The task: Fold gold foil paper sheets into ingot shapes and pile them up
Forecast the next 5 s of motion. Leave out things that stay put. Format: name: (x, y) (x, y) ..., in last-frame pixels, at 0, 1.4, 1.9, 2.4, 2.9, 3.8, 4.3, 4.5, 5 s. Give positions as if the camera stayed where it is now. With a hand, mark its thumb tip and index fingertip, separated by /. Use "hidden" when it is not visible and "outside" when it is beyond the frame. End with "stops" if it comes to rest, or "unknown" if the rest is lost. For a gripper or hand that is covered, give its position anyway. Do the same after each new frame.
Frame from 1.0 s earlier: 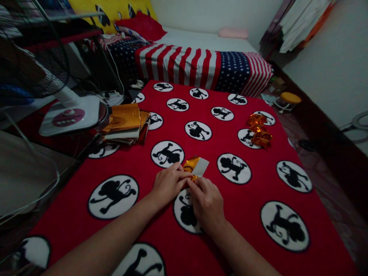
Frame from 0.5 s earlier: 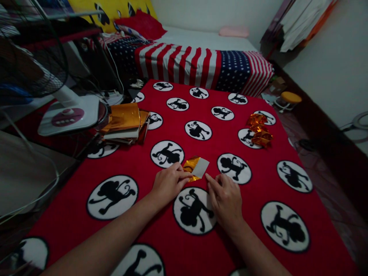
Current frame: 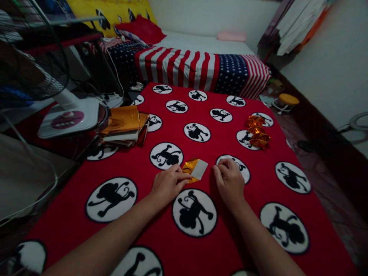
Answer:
folded gold foil paper: (195, 169) (205, 182) (199, 176) (198, 175) (199, 174) (198, 175) (199, 173) stops
left hand: (187, 181)/(192, 177) (193, 176)/(195, 165) (189, 165)/(192, 159) (189, 167)/(193, 174) (195, 188)/(195, 181) (188, 184)/(198, 177) (196, 185)/(197, 181) (198, 185)/(199, 180) (197, 182)/(201, 181)
right hand: (215, 165)/(212, 168) (213, 178)/(214, 184) (205, 177)/(208, 177) (207, 178)/(202, 178) (206, 187)/(201, 178) (209, 191)/(201, 176) (205, 186)/(201, 177) (206, 185)/(201, 178) (206, 184)/(203, 183)

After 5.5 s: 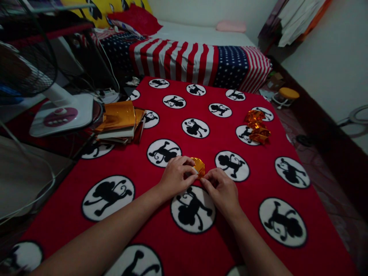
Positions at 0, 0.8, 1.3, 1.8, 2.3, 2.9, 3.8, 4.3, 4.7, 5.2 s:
left hand: (197, 175)/(196, 177) (194, 174)/(194, 177) (194, 174)/(192, 177) (194, 174)/(192, 177) (196, 175)/(200, 174) (195, 175)/(203, 173) (196, 175)/(194, 176) (195, 175)/(194, 176) (197, 174)/(199, 170) (198, 174)/(204, 174)
right hand: (204, 179)/(205, 182) (203, 178)/(201, 173) (203, 177)/(200, 173) (203, 177)/(200, 173) (203, 178)/(201, 172) (207, 181)/(202, 179) (207, 181)/(202, 177) (207, 185)/(202, 181) (206, 184)/(203, 185) (204, 185)/(201, 181)

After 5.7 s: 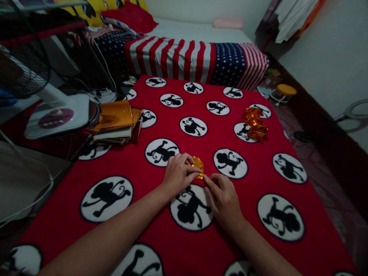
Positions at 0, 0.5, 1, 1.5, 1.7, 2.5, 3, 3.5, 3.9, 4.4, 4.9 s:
folded gold foil paper: (197, 166) (197, 167) (198, 167) (197, 165) (197, 165) (194, 167) (194, 167) (189, 168) stops
left hand: (198, 172)/(201, 171) (198, 173)/(201, 172) (198, 173)/(201, 172) (198, 172)/(202, 171) (198, 173)/(201, 172) (188, 156)/(192, 158) (189, 157)/(186, 156) (183, 161)/(178, 163) (178, 168)/(176, 168) (179, 178)/(184, 177) (179, 178)/(184, 176)
right hand: (207, 187)/(203, 176) (206, 192)/(203, 180) (208, 188)/(205, 185) (204, 176)/(202, 164) (205, 180)/(201, 168) (201, 178)/(200, 176) (202, 177)/(201, 180) (201, 171)/(199, 169) (199, 173)/(196, 174) (197, 177)/(198, 180) (197, 176)/(197, 178)

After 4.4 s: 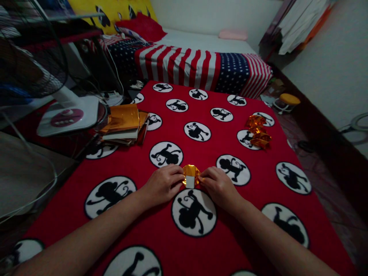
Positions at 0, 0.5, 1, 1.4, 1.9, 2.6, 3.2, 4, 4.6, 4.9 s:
folded gold foil paper: (191, 176) (192, 175) (191, 170) (190, 169) (189, 168) (188, 169) (192, 165) (194, 167) stops
left hand: (182, 182)/(187, 181) (183, 181)/(187, 180) (183, 175)/(185, 177) (182, 172)/(184, 173) (182, 168)/(181, 170) (181, 169)/(178, 168) (189, 165)/(189, 166) (190, 163)/(192, 168) (193, 166)/(193, 177) (194, 170)/(194, 172)
right hand: (200, 182)/(201, 185) (200, 181)/(199, 183) (202, 176)/(199, 177) (201, 173)/(199, 175) (200, 171)/(199, 171) (200, 170)/(200, 170) (200, 168)/(201, 169) (198, 167)/(198, 173) (195, 171)/(196, 173) (196, 170)/(197, 167)

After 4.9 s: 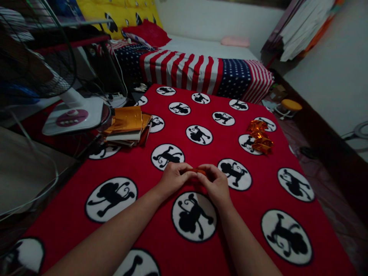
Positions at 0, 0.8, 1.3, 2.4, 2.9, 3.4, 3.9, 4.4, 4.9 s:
folded gold foil paper: (197, 172) (197, 172) (193, 168) (196, 175) (200, 186) (201, 188) (197, 189) stops
left hand: (195, 174)/(195, 176) (196, 172)/(195, 174) (194, 167)/(192, 169) (195, 171)/(189, 166) (197, 182)/(195, 177) (198, 181)/(195, 173) (199, 181)/(200, 174) (197, 178)/(198, 174) (197, 177)/(198, 176)
right hand: (198, 174)/(198, 170) (201, 171)/(201, 174) (200, 171)/(200, 172) (200, 173)/(201, 170) (199, 176)/(201, 181) (202, 177)/(203, 183) (199, 178)/(200, 183) stops

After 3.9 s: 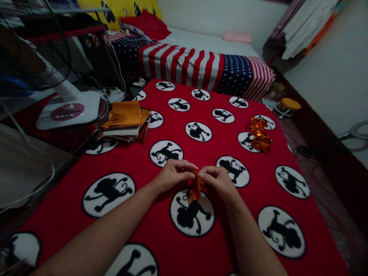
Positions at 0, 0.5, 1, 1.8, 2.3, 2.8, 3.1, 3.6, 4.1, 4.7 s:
folded gold foil paper: (196, 186) (196, 187) (196, 188) (195, 189) (194, 183) (195, 183) (195, 183) (192, 179) (192, 179) (190, 181)
left hand: (197, 177)/(198, 171) (196, 175)/(197, 170) (196, 174)/(197, 173) (196, 173)/(195, 173) (191, 165)/(191, 167) (191, 165)/(190, 166) (192, 165)/(191, 166) (196, 170)/(194, 167) (195, 169)/(194, 168) (196, 171)/(195, 173)

